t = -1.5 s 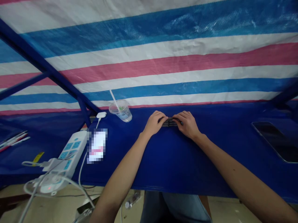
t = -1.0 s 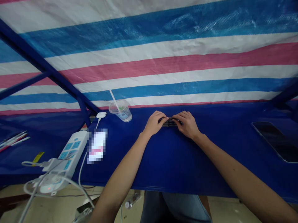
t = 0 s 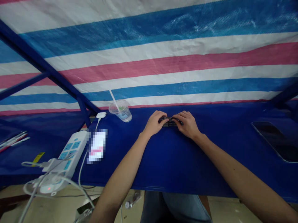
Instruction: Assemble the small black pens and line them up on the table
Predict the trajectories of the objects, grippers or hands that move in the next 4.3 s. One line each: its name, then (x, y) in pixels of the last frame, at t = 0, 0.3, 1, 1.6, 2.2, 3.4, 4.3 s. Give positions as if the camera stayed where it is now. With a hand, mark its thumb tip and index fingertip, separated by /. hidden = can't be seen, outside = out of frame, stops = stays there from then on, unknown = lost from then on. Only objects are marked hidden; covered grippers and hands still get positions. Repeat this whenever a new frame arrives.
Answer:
right hand: (174, 119)/(172, 118) (174, 119)/(171, 118) (174, 119)/(171, 118) (174, 119)/(171, 119) (179, 115)/(175, 115) (176, 117)/(173, 115) (175, 119)/(172, 119)

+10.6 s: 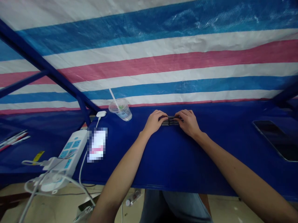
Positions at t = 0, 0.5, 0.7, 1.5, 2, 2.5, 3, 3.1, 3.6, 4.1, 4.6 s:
small black pen: (171, 117) (171, 117) (171, 117) (171, 117) (171, 117) (171, 114) (176, 112) (176, 111) (177, 112) (178, 112) (173, 114)
right hand: (175, 117)/(175, 118) (176, 116)/(175, 118) (175, 117)/(174, 118) (174, 117)/(174, 118) (176, 116)/(174, 118) (175, 115)/(178, 114) (195, 101)/(183, 108) (196, 101)/(184, 109) (190, 105)/(187, 111) (191, 103)/(185, 110) (182, 112)/(180, 112)

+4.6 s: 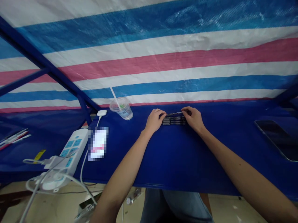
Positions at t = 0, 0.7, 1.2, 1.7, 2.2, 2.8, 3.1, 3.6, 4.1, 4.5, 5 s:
small black pen: (175, 113) (173, 116) hidden hidden hidden (179, 111) (181, 109) (173, 114) (172, 115) stops
left hand: (165, 114)/(166, 115) (168, 117)/(169, 116) (169, 116)/(169, 117) (169, 116)/(169, 118) (169, 116)/(170, 118) (173, 120)/(171, 115) (174, 127)/(173, 118) (169, 115)/(170, 112) (168, 115)/(168, 117) stops
right hand: (184, 112)/(181, 111) (172, 121)/(172, 116) (169, 128)/(171, 120) (170, 129)/(174, 126) (170, 129)/(172, 128) (181, 111)/(181, 114) (182, 110)/(182, 112) (178, 114)/(176, 114) (177, 115)/(175, 115) stops

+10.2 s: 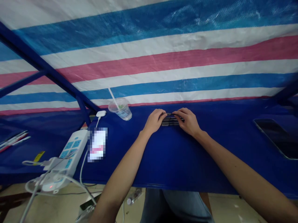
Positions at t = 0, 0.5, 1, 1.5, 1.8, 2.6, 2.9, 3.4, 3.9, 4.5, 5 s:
left hand: (166, 114)/(167, 115) (164, 113)/(165, 111) (161, 110)/(162, 109) (162, 111)/(164, 112) (163, 111)/(164, 115) (168, 115)/(167, 116) (169, 117)/(169, 117) (170, 118)/(170, 112) (168, 116)/(168, 116) (166, 114)/(167, 117) (166, 115)/(167, 115)
right hand: (176, 115)/(172, 114) (180, 112)/(176, 112) (182, 111)/(178, 110) (181, 112)/(177, 111) (179, 113)/(176, 111) (176, 115)/(174, 115) stops

